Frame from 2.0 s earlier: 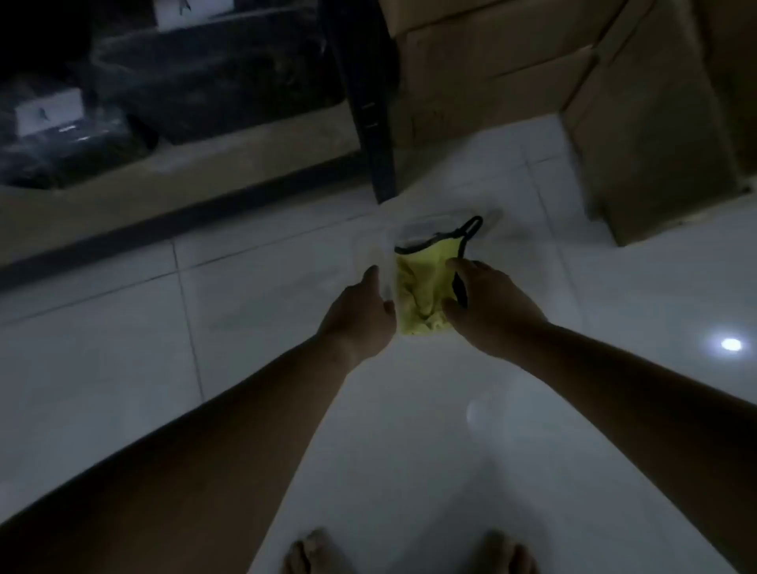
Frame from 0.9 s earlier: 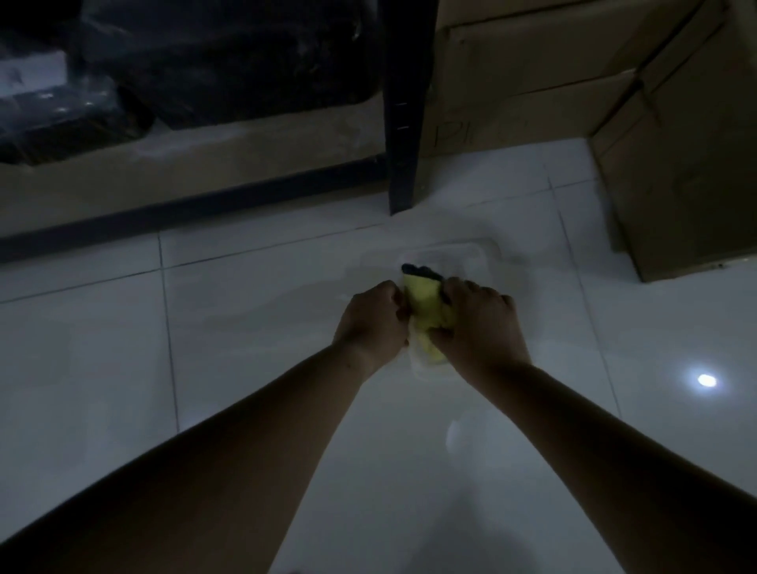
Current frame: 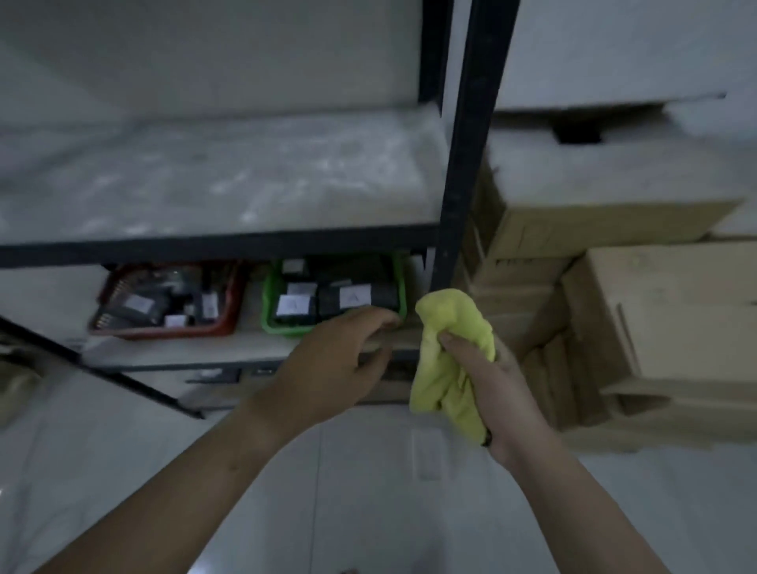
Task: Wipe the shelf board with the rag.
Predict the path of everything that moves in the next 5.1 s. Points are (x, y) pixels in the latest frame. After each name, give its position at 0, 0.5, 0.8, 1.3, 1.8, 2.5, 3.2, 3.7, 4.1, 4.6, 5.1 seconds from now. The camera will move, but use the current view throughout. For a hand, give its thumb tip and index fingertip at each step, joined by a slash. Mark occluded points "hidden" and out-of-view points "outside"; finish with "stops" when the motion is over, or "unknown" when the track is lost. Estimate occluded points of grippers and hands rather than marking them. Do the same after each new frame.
yellow rag with dark trim: (452, 355) (376, 227) (395, 143) (302, 165) (323, 163) (392, 100) (389, 95) (353, 114) (393, 109) (396, 99) (380, 119)
left hand: (390, 344)/(400, 318) (272, 241)/(282, 230) (224, 193)/(239, 200) (241, 226)/(244, 219) (244, 229)/(242, 216) stops
right hand: (442, 336)/(439, 321) (385, 195)/(381, 196) (384, 170)/(407, 137) (312, 188)/(300, 155) (326, 184)/(323, 173) (403, 115)/(397, 103) (394, 105)/(399, 90) (361, 123)/(356, 107) (402, 113)/(407, 117) (396, 116)/(406, 96) (388, 140)/(387, 117)

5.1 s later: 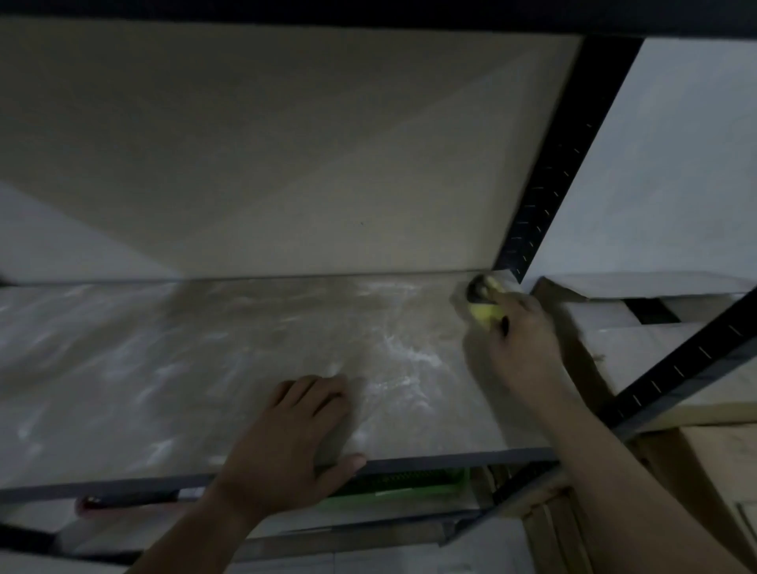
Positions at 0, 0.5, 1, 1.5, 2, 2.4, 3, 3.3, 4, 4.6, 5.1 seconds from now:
yellow rag with dark trim: (485, 304) (485, 305) (429, 330) (441, 340) (489, 303) (450, 387) (416, 386) (509, 357) (421, 353) (493, 302) (415, 287)
right hand: (495, 327)/(490, 300) (498, 322)/(491, 294) (447, 340)/(431, 316) (463, 342)/(444, 332) (509, 319)/(504, 301) (473, 417)/(458, 376) (423, 411)/(425, 375) (505, 372)/(512, 351) (444, 373)/(427, 342) (499, 319)/(498, 288) (422, 310)/(415, 292)

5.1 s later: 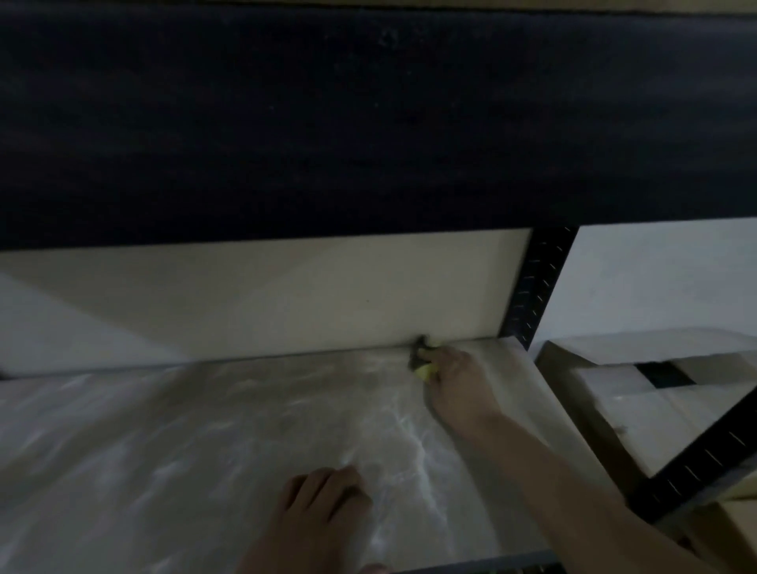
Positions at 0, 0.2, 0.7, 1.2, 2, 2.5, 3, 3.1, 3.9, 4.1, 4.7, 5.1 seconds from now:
yellow rag with dark trim: (423, 361) (443, 342) (383, 400) (422, 403) (510, 346) (432, 417) (443, 402) (409, 427) (536, 390) (446, 421) (478, 362) (501, 363)
left hand: (387, 566)/(370, 514) (388, 557)/(367, 511) outside/(373, 517) outside/(372, 516) outside/(370, 517) outside/(372, 517) (386, 573)/(370, 516) (386, 570)/(370, 516) (386, 568)/(370, 516) (385, 570)/(369, 516) stops
right hand: (432, 386)/(424, 365) (452, 357)/(444, 336) (402, 399)/(380, 389) (440, 407)/(419, 389) (523, 359)/(518, 333) (447, 445)/(432, 410) (448, 430)/(447, 396) (425, 462)/(408, 424) (544, 413)/(547, 378) (463, 453)/(451, 419) (482, 374)/(481, 359) (497, 378)/(504, 351)

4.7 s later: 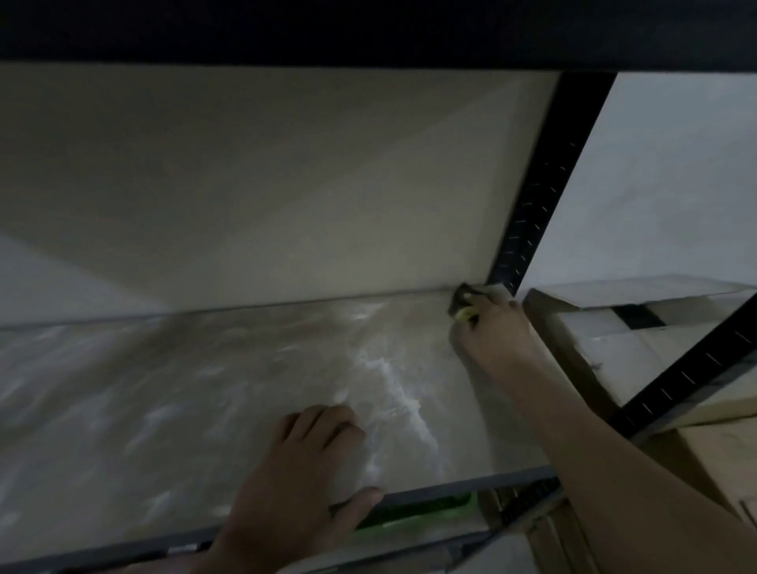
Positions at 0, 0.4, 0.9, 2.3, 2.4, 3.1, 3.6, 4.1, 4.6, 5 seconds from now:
yellow rag with dark trim: (466, 305) (488, 307) (446, 309) (505, 374) (493, 374) (493, 358) (426, 317) (337, 377) (477, 418) (328, 436)
left hand: (378, 498)/(362, 450) (379, 495)/(362, 445) (319, 502)/(307, 419) (266, 518)/(254, 428) (267, 516)/(254, 428) (268, 517)/(255, 430) (268, 516)/(258, 432) (267, 520)/(256, 431) (267, 517)/(255, 430) (269, 513)/(256, 428)
right hand: (470, 316)/(469, 303) (484, 321)/(491, 295) (453, 318)/(456, 297) (509, 383)/(519, 363) (500, 392)/(510, 385) (499, 350)/(514, 333) (435, 317)/(422, 292) (365, 393)/(335, 368) (476, 435)/(465, 373) (324, 440)/(321, 399)

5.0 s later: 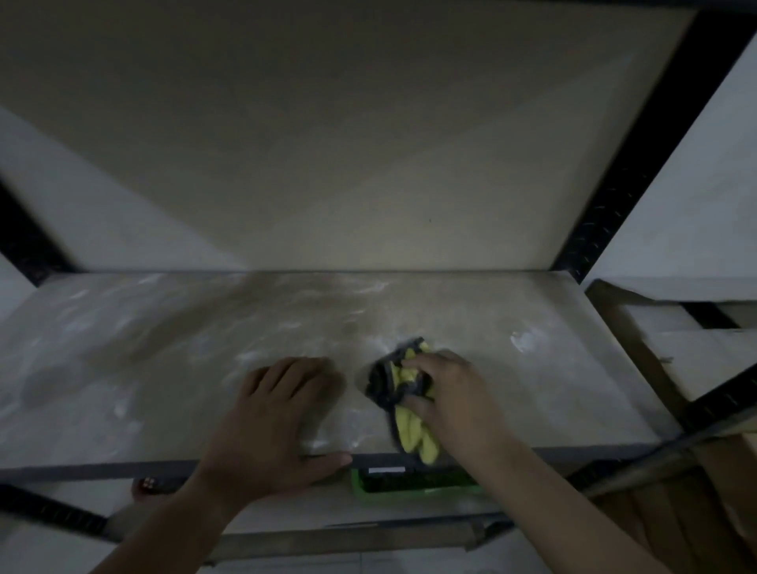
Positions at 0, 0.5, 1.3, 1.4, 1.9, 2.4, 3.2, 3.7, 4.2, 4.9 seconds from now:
yellow rag with dark trim: (403, 393) (542, 320) (533, 309) (500, 307) (574, 307) (567, 323) (444, 293) (372, 295) (524, 324) (495, 333)
left hand: (351, 453)/(334, 380) (351, 454)/(335, 381) (350, 457)/(337, 382) (351, 456)/(336, 382) (351, 455)/(336, 383) (351, 453)/(337, 383) (352, 455)/(335, 382) (353, 456)/(336, 380) (350, 454)/(335, 378) (284, 447)/(266, 372)
right hand: (400, 396)/(398, 359) (531, 338)/(562, 321) (518, 316)/(545, 307) (498, 318)/(504, 313) (579, 311)/(587, 311) (578, 325)/(572, 320) (447, 309)/(450, 293) (382, 301)/(370, 288) (538, 331)/(542, 305) (495, 330)/(505, 308)

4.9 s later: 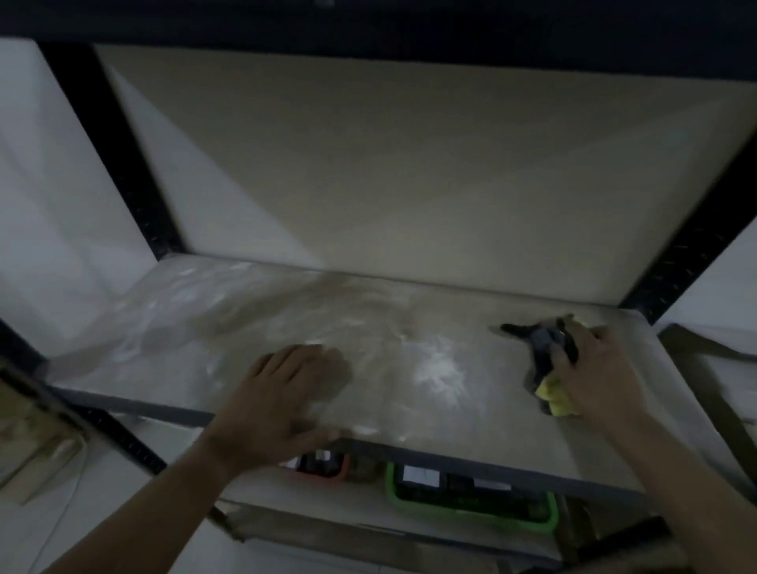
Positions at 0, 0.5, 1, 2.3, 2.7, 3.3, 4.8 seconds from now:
yellow rag with dark trim: (551, 361) (431, 358) (403, 357) (385, 321) (608, 346) (518, 318) (391, 388)
left hand: (341, 426)/(332, 359) (275, 418)/(272, 353) stops
right hand: (552, 357)/(565, 337) (440, 349)/(439, 331) (408, 349)/(409, 333) (389, 309)/(381, 297) (607, 353)/(625, 346) (523, 304)/(526, 296) (404, 379)/(382, 355)

